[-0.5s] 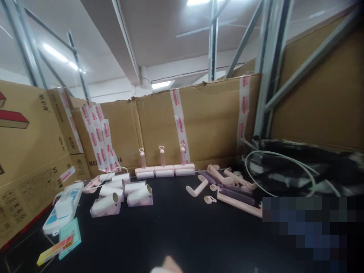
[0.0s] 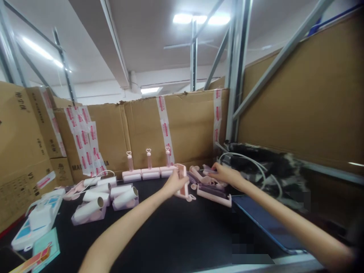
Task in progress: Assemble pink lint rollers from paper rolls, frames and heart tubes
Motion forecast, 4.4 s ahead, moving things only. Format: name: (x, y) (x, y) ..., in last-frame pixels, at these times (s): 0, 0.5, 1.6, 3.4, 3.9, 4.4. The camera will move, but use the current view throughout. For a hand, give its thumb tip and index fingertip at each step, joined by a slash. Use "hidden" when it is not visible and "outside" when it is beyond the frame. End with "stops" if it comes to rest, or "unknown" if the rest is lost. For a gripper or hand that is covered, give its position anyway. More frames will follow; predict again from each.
white paper roll: (168, 174) (168, 174) (130, 199) hidden (163, 223) (160, 207)
pink roller frame: (168, 169) (168, 169) (138, 196) hidden (157, 212) (163, 199)
clear purple roller cover: (169, 174) (169, 174) (125, 201) hidden (159, 229) (159, 217)
translucent handle tube: (169, 161) (169, 161) (153, 189) hidden (154, 196) hidden
pink heart cap: (168, 151) (168, 151) (169, 184) hidden hidden hidden
left hand: (189, 179)/(186, 174) (191, 186)/(189, 177) (137, 189)/(130, 183) unknown
right hand: (209, 173)/(212, 171) (180, 158)/(184, 159) (176, 174)/(177, 175) unknown

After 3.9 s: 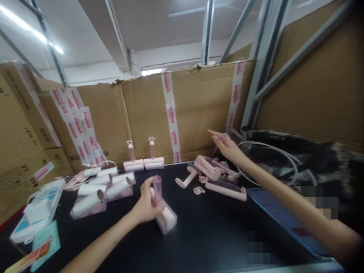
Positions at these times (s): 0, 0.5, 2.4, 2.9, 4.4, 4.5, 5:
white paper roll: (168, 218) (160, 204) hidden (161, 259) hidden (195, 174) (151, 182)
pink roller frame: (161, 206) (165, 193) hidden (177, 247) (216, 175) (220, 176) (237, 184)
clear purple roller cover: (164, 225) (162, 212) (158, 195) stops
clear-handled screwdriver: hidden hidden (229, 171) outside hidden hidden (184, 179)
left hand: (161, 203)/(157, 181) (157, 211)/(145, 178) unknown

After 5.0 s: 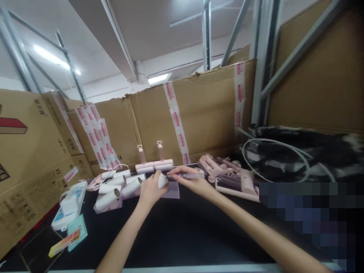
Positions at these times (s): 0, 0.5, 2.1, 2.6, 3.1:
white paper roll: (160, 180) (156, 185) (159, 164) (167, 193) (130, 212)
clear purple roller cover: (171, 190) (171, 190) (167, 193) (161, 196) (135, 219)
clear-handled screwdriver: (188, 175) (185, 188) hidden hidden hidden
left hand: (165, 184)/(162, 175) (160, 189)/(159, 178) (164, 158)/(158, 154) (180, 206)/(175, 186) (142, 224)/(141, 198)
right hand: (174, 174)/(171, 174) (173, 185)/(168, 185) (162, 185)/(161, 178) (186, 155)/(181, 156) (158, 154)/(164, 154)

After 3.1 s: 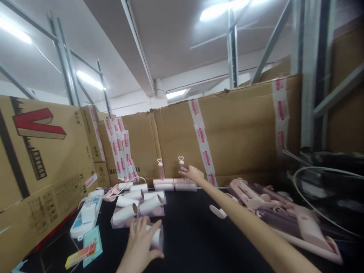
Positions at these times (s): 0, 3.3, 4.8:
white paper roll: (151, 237) (135, 230) (135, 230)
clear purple roller cover: (154, 246) (136, 239) (136, 239)
white paper roll: (185, 187) (195, 221) (154, 252)
pink roller frame: (185, 181) (195, 211) (169, 256)
clear purple roller cover: (185, 189) (194, 230) (192, 217)
translucent handle tube: (183, 171) (197, 202) hidden
left hand: (162, 254)/(161, 221) (193, 229)/(175, 201) (181, 233)/(180, 231)
right hand: (180, 172)/(186, 172) (195, 199)/(194, 196) (279, 214)/(282, 210)

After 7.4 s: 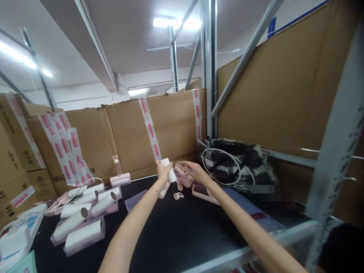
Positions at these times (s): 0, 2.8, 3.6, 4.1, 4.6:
white paper roll: hidden (124, 185) (143, 189) (128, 181) (129, 181)
clear purple roller cover: (135, 202) (135, 202) (139, 195) (123, 186) hidden
white paper roll: (121, 182) (121, 182) (121, 182) (123, 163) hidden
pink roller frame: (120, 177) (120, 177) (120, 177) (125, 158) hidden
clear purple roller cover: (121, 184) (121, 184) (121, 184) (120, 166) hidden
translucent handle tube: (118, 168) (118, 168) (118, 168) (136, 149) hidden
pink heart cap: (116, 159) (116, 159) (115, 158) (141, 143) hidden
right hand: (183, 166)/(178, 164) (132, 185)/(136, 184) (116, 164)/(121, 165) (133, 150)/(133, 148) (172, 163)/(177, 173)

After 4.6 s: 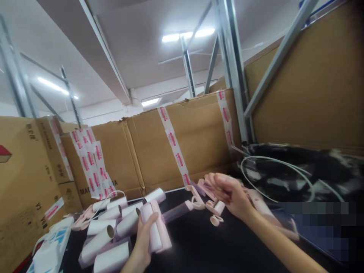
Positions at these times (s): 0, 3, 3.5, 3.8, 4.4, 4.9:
white paper roll: hidden (173, 220) (173, 220) (165, 219) (169, 234) (183, 187)
pink roller frame: hidden (173, 212) (173, 212) (163, 210) (166, 217) (192, 187)
clear purple roller cover: hidden (174, 224) (174, 224) (167, 225) (169, 241) (174, 221)
right hand: (209, 177)/(217, 191) (229, 177)/(222, 177) (200, 163)/(196, 162) (169, 213)/(166, 203) (173, 222)/(167, 209) (192, 178)/(187, 182)

